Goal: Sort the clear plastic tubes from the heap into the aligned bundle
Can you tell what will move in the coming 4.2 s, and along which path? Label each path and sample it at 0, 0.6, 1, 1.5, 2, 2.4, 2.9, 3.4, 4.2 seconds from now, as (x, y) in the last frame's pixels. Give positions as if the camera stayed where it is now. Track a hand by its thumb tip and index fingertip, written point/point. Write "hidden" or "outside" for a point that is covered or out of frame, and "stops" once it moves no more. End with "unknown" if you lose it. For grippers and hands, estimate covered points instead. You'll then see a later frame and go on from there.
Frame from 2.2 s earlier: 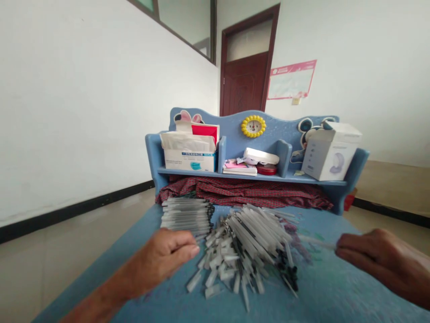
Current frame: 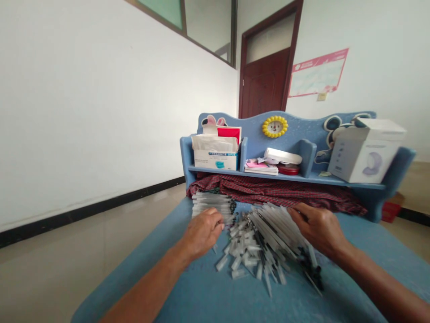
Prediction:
clear plastic pen tube: hidden (257, 237) (258, 238) (256, 235) (254, 233) (255, 235) (253, 234) (255, 233) (231, 219)
left hand: (222, 226)/(222, 231) (247, 241)/(252, 245) (248, 243)/(251, 247) (246, 241)/(253, 239) (245, 240)/(252, 239) (246, 240)/(251, 240) (245, 240)/(251, 240) (244, 239)/(251, 240) (226, 222)/(228, 226)
right hand: (290, 211)/(292, 219) (267, 227)/(284, 249) (268, 233)/(280, 248) (268, 232)/(273, 240) (265, 231)/(273, 241) (264, 232)/(272, 240) (263, 232)/(269, 238) (270, 227)/(274, 224) (294, 205)/(290, 204)

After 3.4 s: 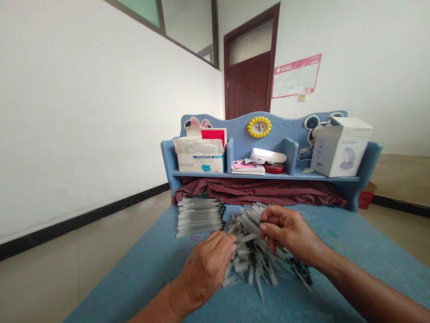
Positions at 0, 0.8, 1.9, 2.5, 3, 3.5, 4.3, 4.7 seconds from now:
clear plastic pen tube: (245, 239) (220, 226) (228, 229) (248, 249) (247, 247) (328, 230) hidden hidden
left hand: (233, 247)/(240, 247) (214, 230)/(217, 234) (221, 234)/(224, 236) (241, 255)/(245, 255) (235, 252)/(233, 254) unknown
right hand: (259, 231)/(262, 227) (280, 206)/(277, 205) (303, 243)/(302, 247) (257, 251)/(263, 256) (261, 249)/(272, 256) (326, 235)/(344, 256) (281, 213)/(287, 217) (275, 210)/(284, 219)

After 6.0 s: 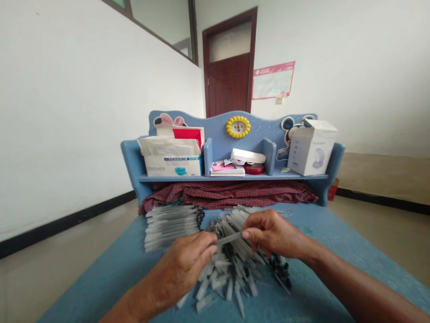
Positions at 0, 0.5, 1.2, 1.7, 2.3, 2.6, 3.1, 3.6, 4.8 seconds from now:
clear plastic pen tube: (228, 239) (230, 239) (231, 242) (231, 241) (232, 240) (234, 244) (206, 228) (209, 229) (227, 258)
left hand: (214, 248)/(218, 248) (216, 249)/(220, 250) (218, 250)/(222, 252) (218, 250)/(222, 254) (219, 249)/(222, 256) (221, 252)/(224, 260) (198, 235)/(195, 247) (201, 236)/(199, 246) (223, 263)/(221, 274)
right hand: (241, 236)/(251, 244) (241, 230)/(252, 241) (241, 233)/(250, 241) (243, 239)/(247, 235) (247, 232)/(250, 226) (248, 233)/(249, 227) (268, 200)/(267, 198) (272, 233)/(269, 235) (232, 266)/(243, 265)

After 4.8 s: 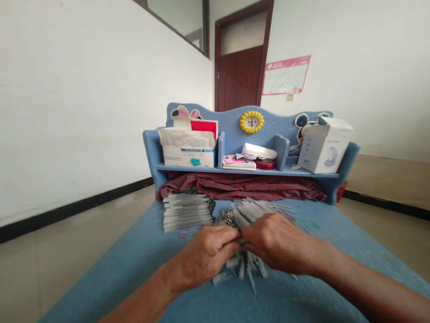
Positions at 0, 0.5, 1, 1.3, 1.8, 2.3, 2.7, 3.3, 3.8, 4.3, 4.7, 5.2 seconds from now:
clear plastic pen tube: (241, 240) (252, 254) (311, 212) hidden hidden hidden hidden hidden hidden hidden hidden hidden
clear plastic pen tube: hidden hidden hidden hidden hidden hidden hidden (213, 219) (239, 225) (244, 226) stops
left hand: (238, 243)/(235, 252) (243, 262)/(229, 272) (208, 257)/(197, 275) (235, 238)/(232, 241) (191, 222)/(191, 228) (187, 232)/(189, 235) (186, 231)/(191, 231) (205, 225)/(204, 227) (226, 234)/(229, 236) (233, 235)/(235, 236) (231, 233)/(234, 236) (233, 235)/(238, 236)
right hand: (246, 246)/(255, 247) (269, 262)/(281, 267) (329, 227)/(340, 244) (275, 210)/(280, 218) (278, 208)/(285, 216) (276, 211)/(281, 219) (275, 214)/(280, 221) (262, 219)/(268, 229) (251, 216)/(266, 235) (256, 221)/(261, 230) (254, 220)/(257, 226) (254, 221)/(264, 231)

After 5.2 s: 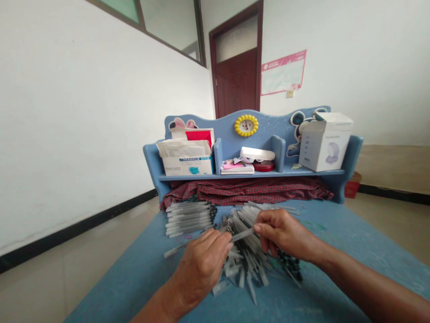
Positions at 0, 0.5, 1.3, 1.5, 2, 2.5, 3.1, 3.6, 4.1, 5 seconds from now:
clear plastic pen tube: (242, 235) (242, 234) (214, 220) (217, 224) (222, 227) (225, 228) (242, 244) (249, 275) (290, 218) hidden
clear plastic pen tube: (176, 250) (176, 250) (176, 250) (176, 250) (176, 250) (176, 250) (176, 250) (176, 250) (176, 250) (219, 234)
left hand: (228, 243)/(234, 244) (228, 245)/(234, 246) (207, 228)/(209, 234) (211, 231)/(211, 239) (213, 234)/(215, 242) (217, 235)/(219, 240) (233, 254)/(235, 249) (242, 286)/(225, 305) (194, 263)/(182, 285) (190, 246)/(190, 250)
right hand: (250, 228)/(261, 238) (257, 228)/(260, 222) (271, 214)/(264, 217) (263, 234)/(260, 241) (295, 241)/(291, 249) (287, 240)/(286, 242) (257, 246)/(266, 252) (261, 286)/(272, 286) (306, 228)/(312, 241) (268, 206)/(274, 214)

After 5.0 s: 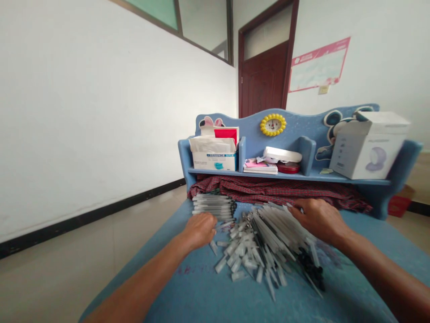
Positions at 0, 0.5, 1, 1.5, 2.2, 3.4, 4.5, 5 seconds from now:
clear plastic pen tube: (246, 222) (266, 218) (263, 219) (266, 216) (267, 216) (267, 218) (241, 212) (246, 215)
left hand: (212, 231)/(212, 234) (251, 225)/(252, 232) (247, 227)/(252, 226) (247, 225)/(250, 225) (248, 225)/(251, 227) (249, 226)/(252, 232) (229, 214)/(230, 224) (235, 216)/(232, 226)
right hand: (290, 206)/(296, 215) (274, 207)/(286, 227) (271, 215)/(284, 229) (274, 214)/(283, 227) (272, 215)/(275, 220) (277, 215)/(279, 211) (290, 221)/(280, 221) (309, 235)/(306, 238)

